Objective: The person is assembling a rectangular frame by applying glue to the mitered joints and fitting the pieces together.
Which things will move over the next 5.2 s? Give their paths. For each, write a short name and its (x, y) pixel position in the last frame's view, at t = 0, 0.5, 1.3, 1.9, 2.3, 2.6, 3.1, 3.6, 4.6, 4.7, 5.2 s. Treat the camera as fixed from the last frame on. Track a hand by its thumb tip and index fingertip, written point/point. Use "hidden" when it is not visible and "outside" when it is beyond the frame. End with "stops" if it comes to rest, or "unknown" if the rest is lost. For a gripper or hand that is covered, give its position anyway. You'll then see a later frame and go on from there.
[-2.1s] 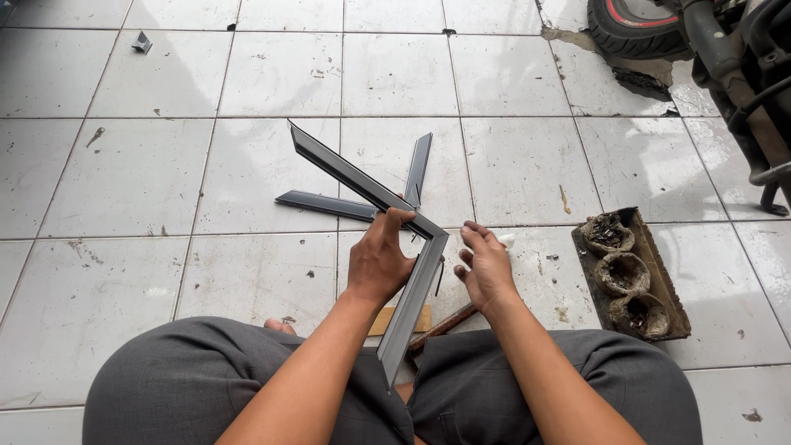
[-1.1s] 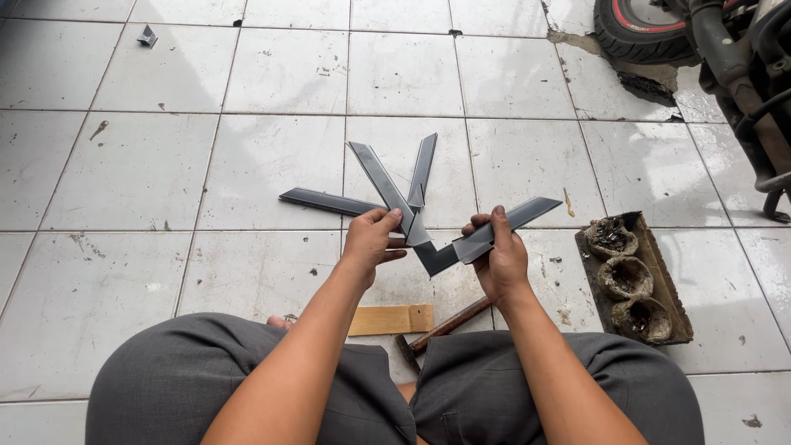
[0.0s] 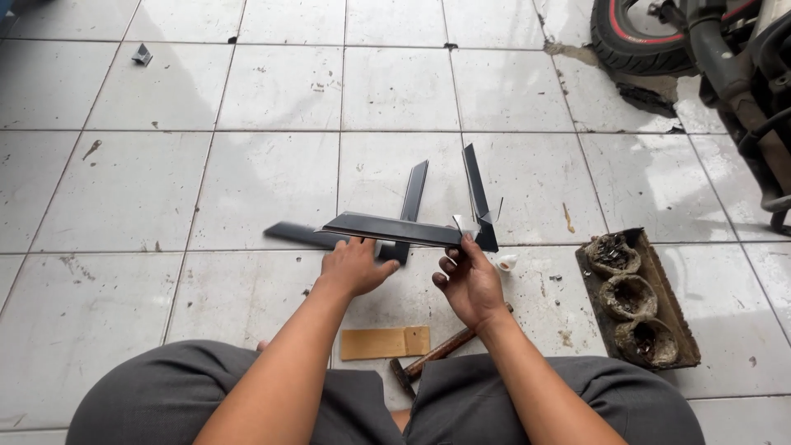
black L-shaped frame half: (423, 232) (421, 259) (440, 226) (437, 226) (432, 220) (426, 217) (427, 213) (432, 207) stops
black L-shaped frame half: (324, 240) (321, 221) (323, 221) (323, 221) (323, 221) (323, 221) (323, 221) (321, 221) (316, 225) stops
left hand: (388, 264)/(371, 241) (377, 273)/(366, 255) (414, 274)/(414, 258) (420, 268)/(417, 269) (416, 262)/(411, 256) (413, 265)/(409, 256) (422, 266)/(416, 255) (387, 286)/(405, 261) (421, 284)/(425, 271) (419, 281)/(423, 270) (423, 278)/(422, 275)
right hand: (470, 231)/(461, 245) (465, 237)/(448, 249) (436, 255)/(432, 237) (434, 282)/(450, 269) (424, 286)/(436, 274) (431, 281)/(436, 270) (434, 262)/(433, 239) (437, 265)/(442, 262) (443, 261)/(443, 259) (441, 261)/(443, 259) (448, 258)/(448, 255)

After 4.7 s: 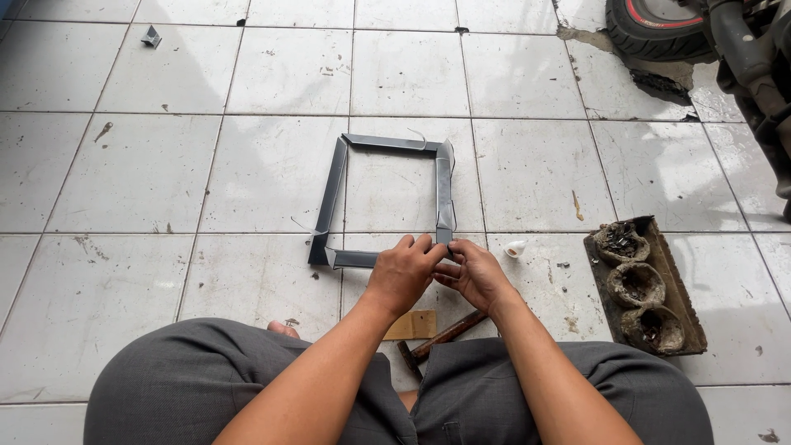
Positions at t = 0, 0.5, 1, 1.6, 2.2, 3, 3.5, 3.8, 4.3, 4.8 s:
black L-shaped frame half: (444, 193) (446, 190) (446, 190) (446, 190) (446, 190) (433, 202) stops
left hand: (429, 265)/(433, 254) (433, 261)/(432, 259) (429, 263)/(429, 256) (411, 246)/(406, 245) (416, 270)/(416, 249) (408, 282)/(411, 263) stops
right hand: (451, 245)/(453, 243) (458, 243)/(458, 240) (455, 241)/(456, 239) (458, 241)/(455, 237) (457, 246)/(456, 243) (434, 266)/(437, 271) stops

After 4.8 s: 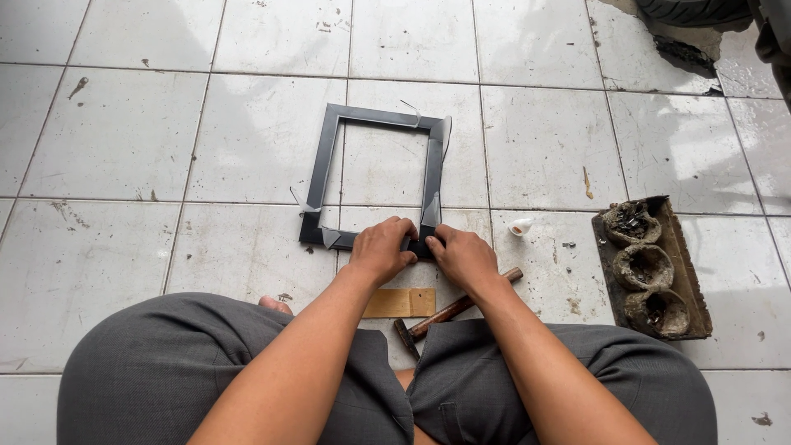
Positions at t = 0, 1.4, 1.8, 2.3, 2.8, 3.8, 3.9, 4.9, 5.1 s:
black L-shaped frame half: (433, 174) (391, 161) stops
black L-shaped frame half: (319, 178) (287, 207) stops
small white glue bottle: (519, 227) (520, 228) (470, 229) (439, 251) (439, 250) (439, 249) (439, 249) (517, 225) (518, 227)
left hand: (410, 259)/(411, 241) (403, 242)/(418, 215) stops
right hand: (434, 239)/(437, 249) (509, 242)/(551, 224) (458, 231)/(462, 220) (438, 265)/(450, 258) (439, 264)/(449, 259) (438, 261)/(447, 258) (438, 261)/(447, 258) (509, 230)/(521, 223) (507, 235)/(529, 220)

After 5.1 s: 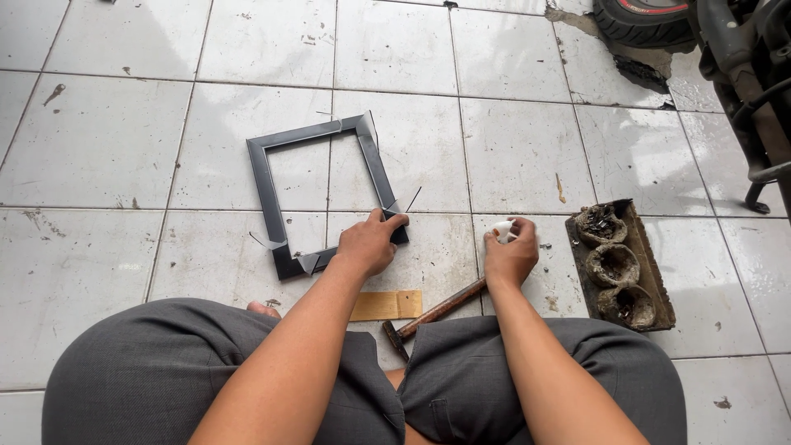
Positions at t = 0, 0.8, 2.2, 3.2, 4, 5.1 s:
black L-shaped frame half: (374, 164) (393, 173) (310, 131) (300, 201) (287, 207) (290, 208)
black L-shaped frame half: (269, 211) (284, 201) (379, 207) (393, 146) (398, 186) (402, 191)
left hand: (390, 246)/(403, 220) (392, 253)/(410, 233) (297, 204)/(270, 192) (414, 223)/(430, 191) (378, 265)/(380, 239) (387, 266)/(410, 241)
right hand: (491, 238)/(511, 223) (427, 253)/(419, 241) (459, 218)/(452, 215) (452, 228)/(451, 220) (424, 263)/(418, 255) (427, 246)/(425, 242)

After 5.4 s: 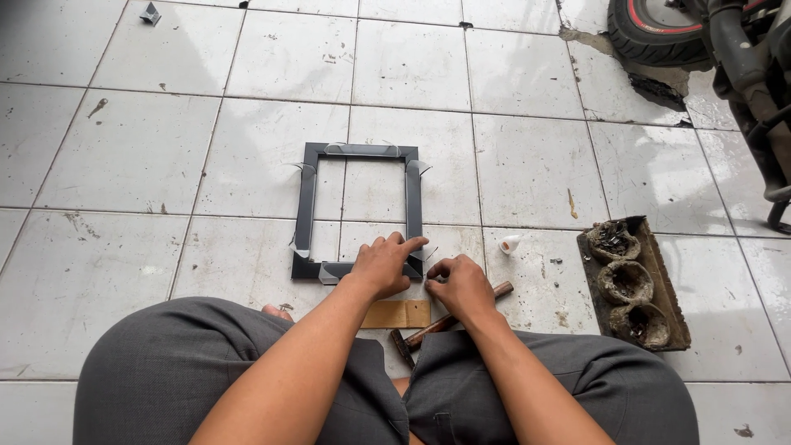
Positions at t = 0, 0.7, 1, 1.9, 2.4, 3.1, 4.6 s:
left hand: (399, 277)/(420, 240) (400, 275)/(422, 243) (386, 271)/(405, 232) (403, 279)/(405, 261) (416, 275)/(404, 261) (412, 276)/(404, 260) (409, 276)/(424, 249)
right hand: (434, 285)/(432, 281) (417, 282)/(415, 280) (414, 295)/(413, 293) (424, 259)/(430, 271) (422, 259)/(427, 271) (423, 262)/(429, 279) (412, 263)/(429, 284)

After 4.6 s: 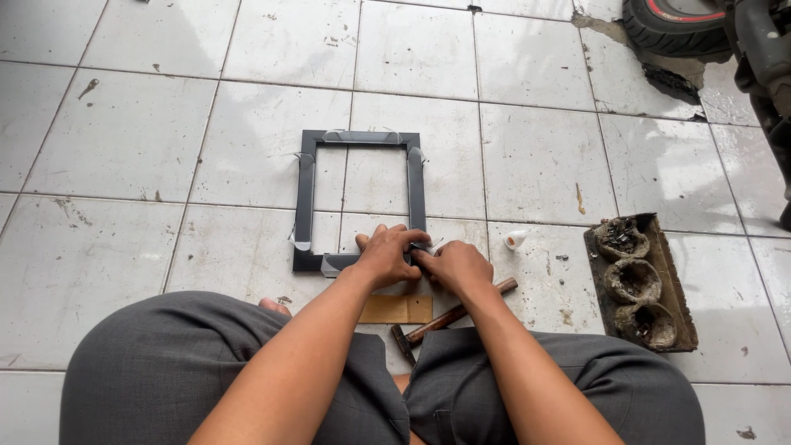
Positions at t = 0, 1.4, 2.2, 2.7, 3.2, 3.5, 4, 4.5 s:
small white glue bottle: (514, 240) (449, 272) (447, 273) (447, 272) (447, 272) (446, 271) (446, 271) (510, 239)
right hand: (417, 257)/(434, 278) (451, 286)/(455, 272) (455, 284)/(460, 279) (454, 284)/(460, 279) (450, 283)/(460, 279) (451, 281)/(460, 278) (452, 280)/(460, 279) (502, 246)/(513, 234)

